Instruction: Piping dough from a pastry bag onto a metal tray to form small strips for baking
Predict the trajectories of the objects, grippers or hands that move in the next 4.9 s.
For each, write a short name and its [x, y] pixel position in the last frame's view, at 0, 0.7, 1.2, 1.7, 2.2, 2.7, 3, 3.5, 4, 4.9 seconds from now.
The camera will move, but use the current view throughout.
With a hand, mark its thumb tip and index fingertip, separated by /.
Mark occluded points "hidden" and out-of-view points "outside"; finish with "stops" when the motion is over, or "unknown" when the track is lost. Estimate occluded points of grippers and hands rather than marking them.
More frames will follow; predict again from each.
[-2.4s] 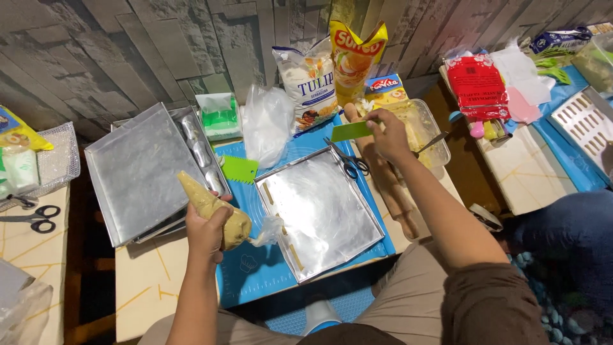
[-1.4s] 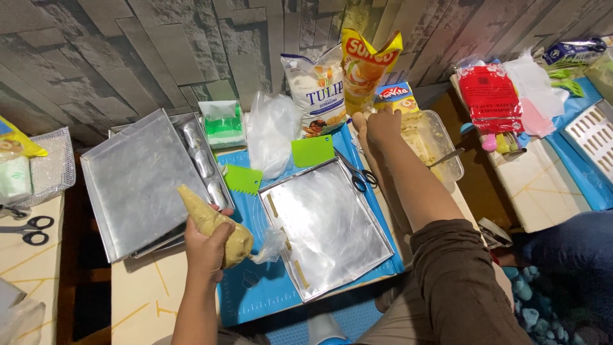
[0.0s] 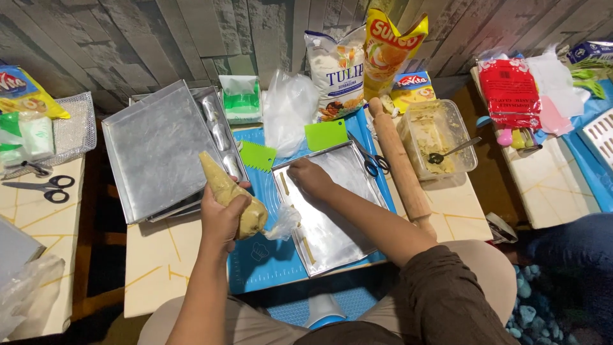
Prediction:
dough-filled plastic piping bag: [237, 201] [234, 202] [233, 203] [235, 203] [255, 202] [287, 215] [288, 214] [295, 218] [302, 215] [319, 202]
crumpled white tissue: hidden hidden hidden [329, 231] [351, 122] stops
left hand: [248, 198]/[234, 178] [247, 197]/[230, 178] [245, 196]/[228, 177] [247, 198]/[230, 178] [264, 200]/[251, 180] [300, 210]/[289, 194] [291, 202]/[286, 193] [297, 198]/[287, 197] [299, 196]/[289, 201] [302, 182]/[315, 184]
right hand: [292, 176]/[289, 176] [299, 196]/[301, 199] [308, 215]/[311, 217] [332, 220]/[326, 221] [362, 117]/[361, 111] [329, 222]/[321, 199] [309, 294]/[284, 287] [309, 261]/[325, 261] [322, 234]/[319, 198] [344, 200]/[325, 207]

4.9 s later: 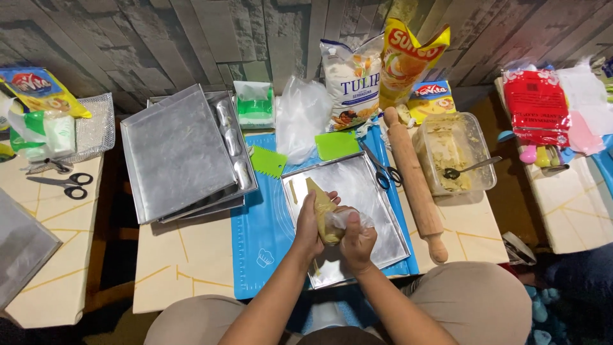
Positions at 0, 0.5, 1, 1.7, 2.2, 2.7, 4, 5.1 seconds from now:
left hand: [312, 191]/[326, 194] [313, 190]/[324, 195] [310, 187]/[319, 193] [308, 190]/[319, 196] [308, 192]/[319, 197] [309, 194]/[318, 200] [312, 198]/[319, 203] [314, 202]/[321, 206]
right hand: [354, 214]/[334, 220] [337, 211]/[325, 211] [331, 204]/[319, 207] [329, 201]/[319, 207] [327, 200]/[317, 206] [328, 201]/[318, 208] [333, 203]/[323, 210] [335, 208]/[326, 218]

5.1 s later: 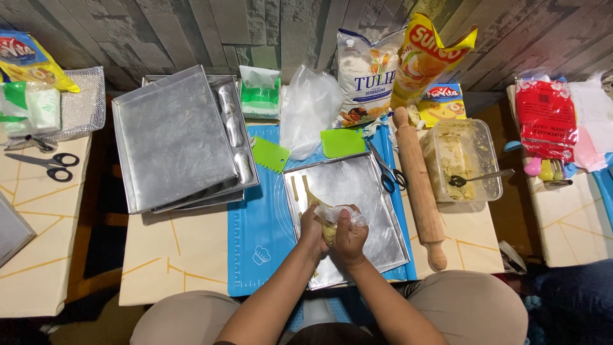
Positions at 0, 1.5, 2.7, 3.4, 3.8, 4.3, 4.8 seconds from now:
dough-filled plastic piping bag: [327, 217] [325, 217] [323, 216] [309, 198] [328, 206] [349, 233] [345, 246]
left hand: [316, 199]/[323, 204] [318, 201]/[325, 200] [317, 202]/[326, 200] [315, 200]/[324, 198] [320, 201]/[333, 197] [335, 208]/[336, 210] [342, 225]/[345, 226]
right hand: [342, 210]/[332, 219] [334, 197]/[329, 212] [328, 197]/[329, 214] [306, 168]/[318, 193] [328, 174]/[335, 204] [377, 224]/[362, 254] [345, 266]/[355, 247]

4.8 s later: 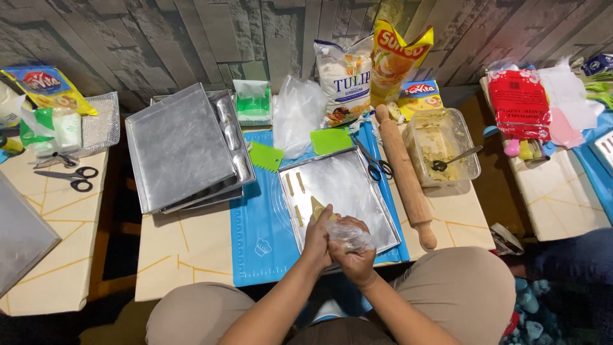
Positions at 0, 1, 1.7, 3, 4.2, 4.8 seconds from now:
left hand: [328, 208]/[331, 211] [306, 206]/[323, 209] [316, 209]/[325, 214] [313, 210]/[323, 217] [315, 212]/[325, 220] [314, 216]/[325, 223]
right hand: [330, 242]/[338, 224] [333, 235]/[337, 218] [329, 231]/[334, 227] [328, 226]/[332, 233] [325, 222]/[328, 243] [331, 223]/[340, 249]

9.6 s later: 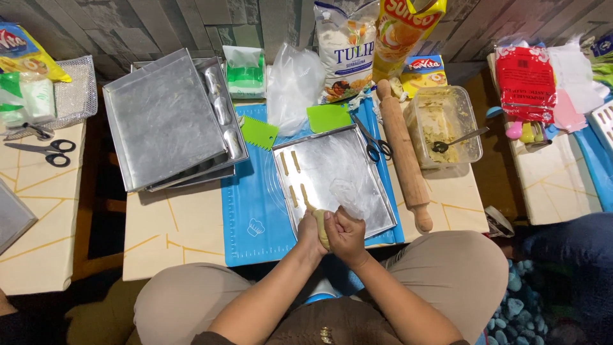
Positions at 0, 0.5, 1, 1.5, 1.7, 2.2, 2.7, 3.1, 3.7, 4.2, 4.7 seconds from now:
dough-filled plastic piping bag: [322, 226] [329, 226] [304, 211] [239, 188] [233, 186] [230, 187] [223, 188] stops
green smooth-edged dough scraper: [329, 118] [329, 118] [329, 118] [329, 118] [320, 117] [321, 115] [324, 117] [305, 171] [299, 166] [301, 166] [300, 187]
left hand: [309, 204]/[320, 209] [320, 205]/[334, 210] [295, 185]/[300, 193] [225, 162]/[230, 167] [220, 159]/[225, 163] [216, 161]/[221, 165] [205, 162]/[211, 164] stops
right hand: [326, 212]/[338, 235] [332, 221]/[340, 245] [316, 235]/[315, 227] [339, 124]/[334, 114] [329, 125]/[332, 107] [330, 127]/[336, 109] [334, 113]/[334, 111] [319, 164]/[317, 165] [313, 158]/[312, 158] [316, 157]/[313, 158] [315, 174]/[316, 179]

